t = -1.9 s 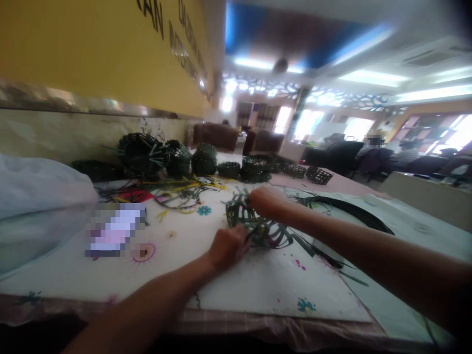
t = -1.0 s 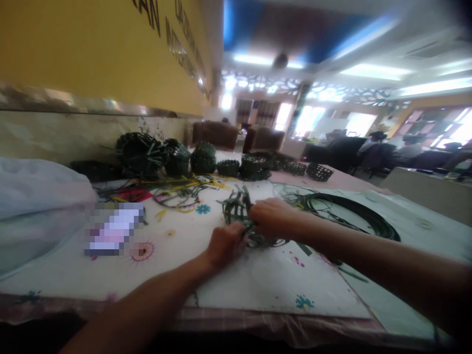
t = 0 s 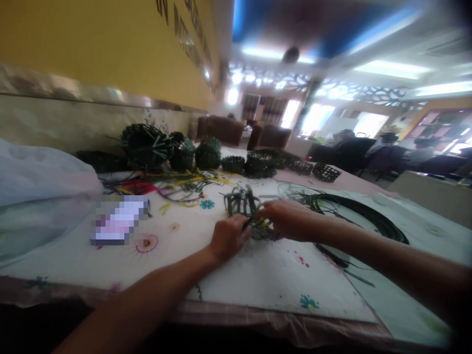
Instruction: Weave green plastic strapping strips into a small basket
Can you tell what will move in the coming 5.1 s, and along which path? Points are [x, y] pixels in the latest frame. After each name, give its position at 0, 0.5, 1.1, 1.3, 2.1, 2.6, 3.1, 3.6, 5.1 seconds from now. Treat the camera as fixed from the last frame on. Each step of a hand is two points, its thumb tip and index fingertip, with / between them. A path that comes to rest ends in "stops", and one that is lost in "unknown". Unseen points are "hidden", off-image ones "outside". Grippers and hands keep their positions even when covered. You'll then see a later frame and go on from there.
left hand: [248, 227]/[245, 228] [249, 231]/[249, 229] [250, 231]/[247, 230] [250, 231]/[248, 231] [250, 233]/[247, 232] [252, 236]/[249, 234] [251, 236]/[249, 232] [248, 229]/[249, 224] [245, 219]/[242, 225]
right hand: [277, 225]/[259, 225] [273, 223]/[264, 225] [267, 217]/[263, 216] [272, 222]/[266, 220] [272, 223]/[265, 226] [267, 224]/[265, 225] [269, 225]/[249, 223] [260, 222]/[251, 223] [265, 240]/[258, 242]

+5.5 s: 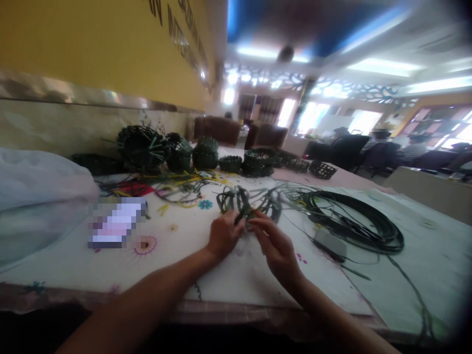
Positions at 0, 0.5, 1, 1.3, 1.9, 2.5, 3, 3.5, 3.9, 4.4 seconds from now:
partly woven green basket: [249, 206] [249, 209] [253, 209] [255, 209] [259, 211] [258, 210] [255, 210] [254, 208] [250, 207] [250, 207]
long green strapping strip: hidden [357, 255] [364, 258] [365, 263] [389, 265] [405, 256] [405, 256] [359, 263] [337, 256] [336, 267]
right hand: [256, 231]/[250, 226] [279, 220]/[277, 221] [289, 222]/[288, 221] [284, 224]/[288, 226] [284, 227]/[278, 236] [285, 227]/[284, 212] [280, 230]/[276, 208] [285, 228]/[281, 234] [268, 239]/[262, 248] [256, 224]/[257, 239]

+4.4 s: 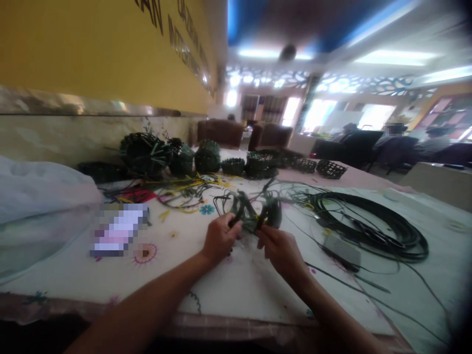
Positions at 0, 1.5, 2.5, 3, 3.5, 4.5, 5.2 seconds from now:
partly woven green basket: [251, 212] [255, 214] [254, 199] stops
long green strapping strip: [347, 280] [334, 287] hidden hidden hidden hidden hidden
left hand: [241, 222]/[239, 228] [246, 220]/[241, 226] [238, 220]/[240, 217] [235, 220]/[237, 217] [237, 220]/[239, 215] [234, 220]/[234, 214] [232, 220]/[238, 211]
right hand: [258, 231]/[260, 247] [250, 232]/[253, 234] [251, 216]/[253, 222] [256, 222]/[256, 221] [257, 220]/[254, 221] [258, 216]/[258, 222] [260, 217]/[259, 221]

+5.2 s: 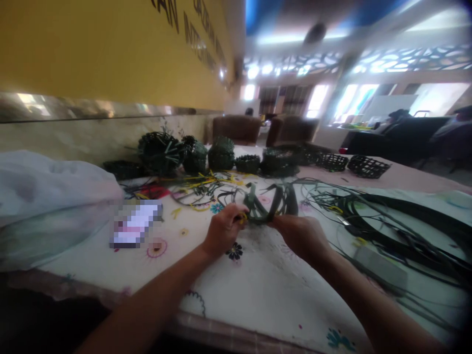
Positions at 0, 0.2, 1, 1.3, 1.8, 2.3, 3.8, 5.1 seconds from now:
left hand: [241, 221]/[248, 213] [242, 221]/[254, 209] [253, 226]/[255, 222] [250, 222]/[251, 223] [245, 219]/[247, 220] [244, 218]/[246, 219] [246, 217]/[254, 209] [254, 227]/[251, 223]
right hand: [273, 220]/[272, 224] [275, 221]/[272, 224] [279, 227]/[266, 226] [269, 227]/[261, 219] [266, 227]/[264, 226] [265, 232]/[264, 234] [268, 223]/[265, 224] [262, 227]/[258, 231]

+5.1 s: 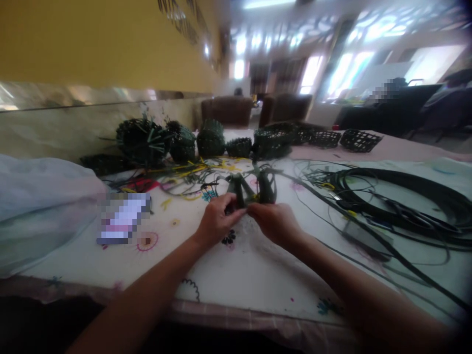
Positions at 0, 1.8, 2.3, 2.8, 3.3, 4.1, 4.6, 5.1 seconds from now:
partly woven green basket: [251, 190] [242, 192] [242, 194] [238, 190] [243, 188] [246, 190] [245, 191] [242, 191]
long green strapping strip: [347, 214] hidden hidden hidden [339, 224] [340, 222] [294, 190] [290, 172]
left hand: [244, 211]/[241, 207] [236, 211]/[233, 213] [238, 217]/[237, 217] [238, 214]/[234, 213] [241, 212]/[237, 212] [245, 214]/[240, 217] stops

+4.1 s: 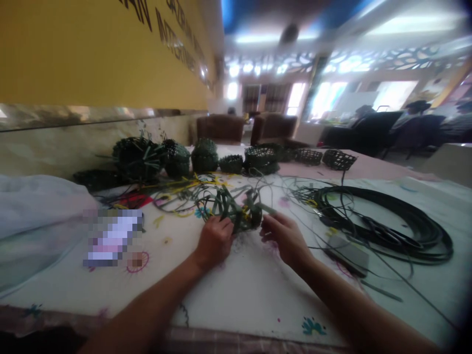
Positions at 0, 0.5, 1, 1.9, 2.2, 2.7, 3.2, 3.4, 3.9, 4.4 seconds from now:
partly woven green basket: [236, 209] [235, 210] [232, 210] [228, 209] [229, 204] [218, 195] [223, 202] [224, 202] [229, 205] [233, 207]
long green strapping strip: [317, 241] [278, 211] [275, 193] [280, 203] [302, 196] [359, 206] [305, 176] [319, 292] hidden hidden
left hand: [235, 233]/[231, 235] [233, 232]/[232, 232] [235, 233]/[232, 234] [231, 229]/[228, 229] [226, 224]/[225, 226] [215, 214]/[213, 216] [220, 220]/[219, 222] [220, 221]/[219, 223] [227, 225]/[225, 225] [231, 225]/[228, 226]
right hand: [263, 214]/[264, 223] [248, 233]/[238, 228] [256, 222]/[248, 226] [243, 223]/[231, 219] [305, 182]/[304, 168] [438, 176]/[388, 169] [349, 162]/[359, 166] [283, 213]/[290, 217] [245, 216]/[246, 210] [251, 217]/[251, 221]

